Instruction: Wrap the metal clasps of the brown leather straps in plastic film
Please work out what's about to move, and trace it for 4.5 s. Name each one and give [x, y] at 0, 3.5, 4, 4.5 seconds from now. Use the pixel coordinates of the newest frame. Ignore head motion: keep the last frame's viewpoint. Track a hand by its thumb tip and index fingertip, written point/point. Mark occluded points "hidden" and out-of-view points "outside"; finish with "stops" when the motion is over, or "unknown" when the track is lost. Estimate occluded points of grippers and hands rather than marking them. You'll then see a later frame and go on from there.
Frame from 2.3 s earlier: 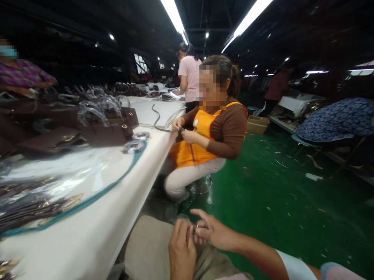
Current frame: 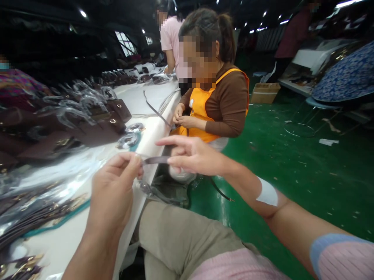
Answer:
brown leather strap with gold clasp: [158, 160] hidden [154, 180] [145, 209]
clear plastic film sleeve: [145, 187] hidden [147, 181] [147, 212]

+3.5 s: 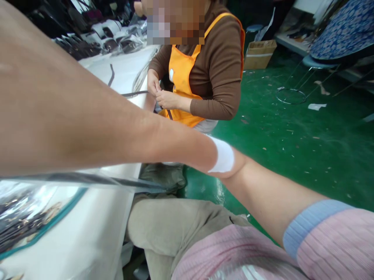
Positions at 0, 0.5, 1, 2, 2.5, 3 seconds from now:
brown leather strap with gold clasp: hidden [113, 196] [111, 229] [150, 250] [147, 227] [89, 245]
clear plastic film sleeve: hidden [101, 200] [113, 233] [150, 250] [149, 216] [70, 257]

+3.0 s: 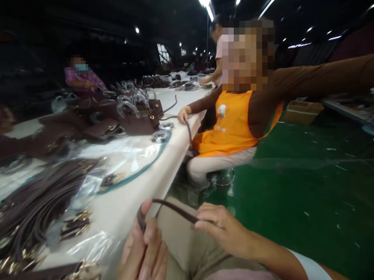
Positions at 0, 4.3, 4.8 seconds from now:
brown leather strap with gold clasp: [164, 203] [177, 200] [201, 210]
clear plastic film sleeve: [153, 204] [172, 198] [201, 210]
right hand: [195, 226]/[198, 238] [204, 226]/[192, 225] [205, 201]/[206, 200]

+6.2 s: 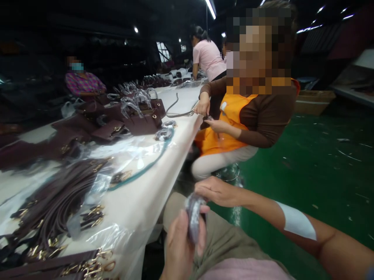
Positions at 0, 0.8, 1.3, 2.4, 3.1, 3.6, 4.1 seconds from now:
brown leather strap with gold clasp: [193, 215] [175, 189] [188, 198] [167, 196] [185, 203] [192, 223] [185, 231]
clear plastic film sleeve: [193, 215] [175, 189] [188, 198] [175, 199] [185, 203] [192, 223] [185, 229]
left hand: [181, 208]/[204, 207] [161, 184]/[169, 173] [186, 191]/[183, 178] [151, 191]/[157, 181] [189, 210]/[189, 196] [197, 235]/[201, 220] [182, 233]/[191, 261]
right hand: [194, 189]/[203, 202] [191, 200]/[184, 202] [191, 208]/[190, 229] [201, 219]/[205, 252] [199, 215]/[200, 248] [205, 206]/[203, 218] [193, 225]/[176, 209]

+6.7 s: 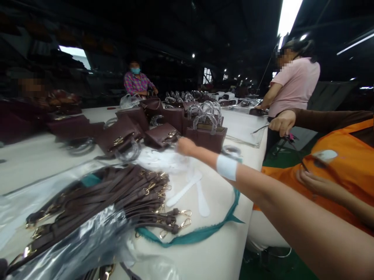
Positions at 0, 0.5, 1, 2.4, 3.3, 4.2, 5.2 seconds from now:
white plastic tie strip: [172, 149] [173, 141] outside hidden hidden hidden hidden
right hand: [176, 150]/[177, 150] [184, 148]/[183, 149] outside unknown

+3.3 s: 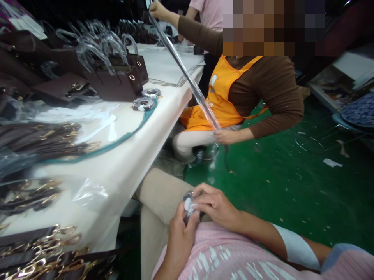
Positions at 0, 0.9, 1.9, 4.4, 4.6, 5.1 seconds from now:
brown leather strap with gold clasp: [190, 206] [186, 214] [186, 216] [162, 127] [150, 87] [114, 89]
clear plastic film sleeve: [190, 206] [186, 215] [186, 218] [162, 127] [150, 87] [114, 89]
white plastic tie strip: [189, 206] [182, 212] [183, 215] [157, 141] [154, 92] [114, 91]
left hand: [197, 210]/[195, 207] [180, 207]/[182, 211] [182, 207]/[184, 214] [142, 184]/[145, 179] [111, 191]/[101, 186] [90, 194]/[91, 183]
right hand: [193, 205]/[190, 209] [184, 212]/[191, 214] [183, 209]/[186, 212] [167, 136]/[171, 125] [150, 97]/[150, 87] [109, 136]/[107, 134]

